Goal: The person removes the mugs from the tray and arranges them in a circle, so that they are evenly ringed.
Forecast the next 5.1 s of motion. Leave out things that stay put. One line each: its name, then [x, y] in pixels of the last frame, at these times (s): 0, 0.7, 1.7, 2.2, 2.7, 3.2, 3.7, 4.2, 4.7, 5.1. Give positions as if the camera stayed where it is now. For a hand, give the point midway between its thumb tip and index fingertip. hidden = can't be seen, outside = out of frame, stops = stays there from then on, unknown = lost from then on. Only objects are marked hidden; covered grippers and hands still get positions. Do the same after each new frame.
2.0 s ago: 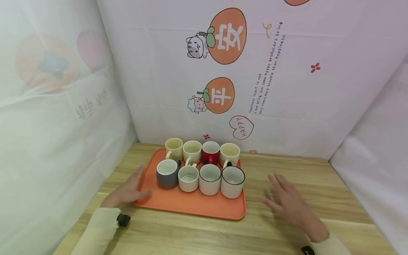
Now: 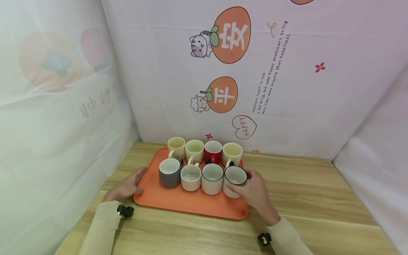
white mug with black rim: [235, 181] [240, 182] [294, 162] [296, 166] stops
right hand: [238, 178] [246, 177] [302, 158] [303, 162] [303, 162] [305, 157] [271, 158] [238, 165] [217, 172] [213, 174]

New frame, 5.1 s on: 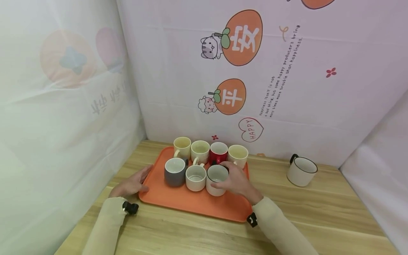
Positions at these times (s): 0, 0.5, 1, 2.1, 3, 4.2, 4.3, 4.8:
white mug with black rim: [217, 181] [220, 184] [246, 186] [345, 174] [329, 182] stops
right hand: [219, 175] [221, 179] [247, 181] [353, 167] [337, 176] [305, 159] [294, 159] [243, 170]

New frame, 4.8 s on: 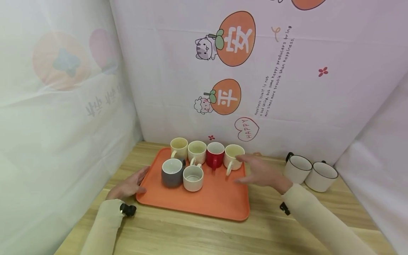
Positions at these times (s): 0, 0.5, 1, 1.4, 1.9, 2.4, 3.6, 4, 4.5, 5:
short off-white mug: [193, 178] [193, 178] [193, 178] [193, 178] [198, 184] [228, 187] [340, 200] [343, 198] [340, 197] [340, 196]
right hand: [239, 169] [210, 178] [198, 178] [198, 177] [203, 181] [233, 186] [352, 198] [354, 198] [350, 196] [346, 186]

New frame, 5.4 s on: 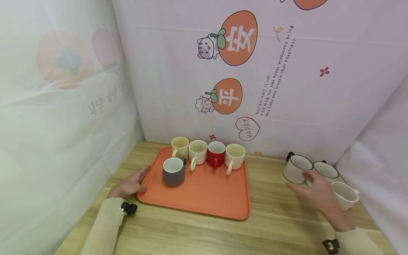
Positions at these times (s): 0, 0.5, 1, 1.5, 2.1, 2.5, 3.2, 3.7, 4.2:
dark gray mug: [173, 172] [173, 172] [173, 172] [173, 172] [172, 173] [177, 180] [235, 186] [267, 188] [271, 186]
right hand: [298, 177] [232, 178] [188, 177] [176, 168] [175, 169] [181, 175] [240, 180] [273, 182] [278, 180]

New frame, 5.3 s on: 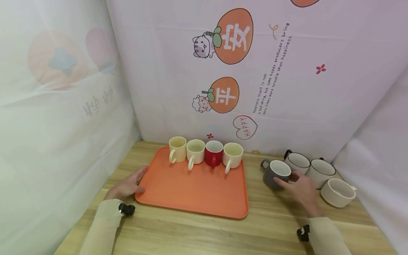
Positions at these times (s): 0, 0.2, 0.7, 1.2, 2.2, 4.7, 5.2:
right hand: [285, 177] [284, 177] [285, 178] [279, 165] [228, 164] unknown

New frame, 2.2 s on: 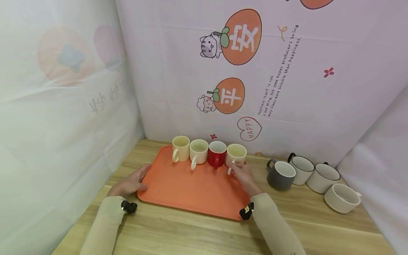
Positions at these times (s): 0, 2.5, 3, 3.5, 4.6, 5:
cream mug with loop handle: [236, 156] hidden hidden [348, 217] stops

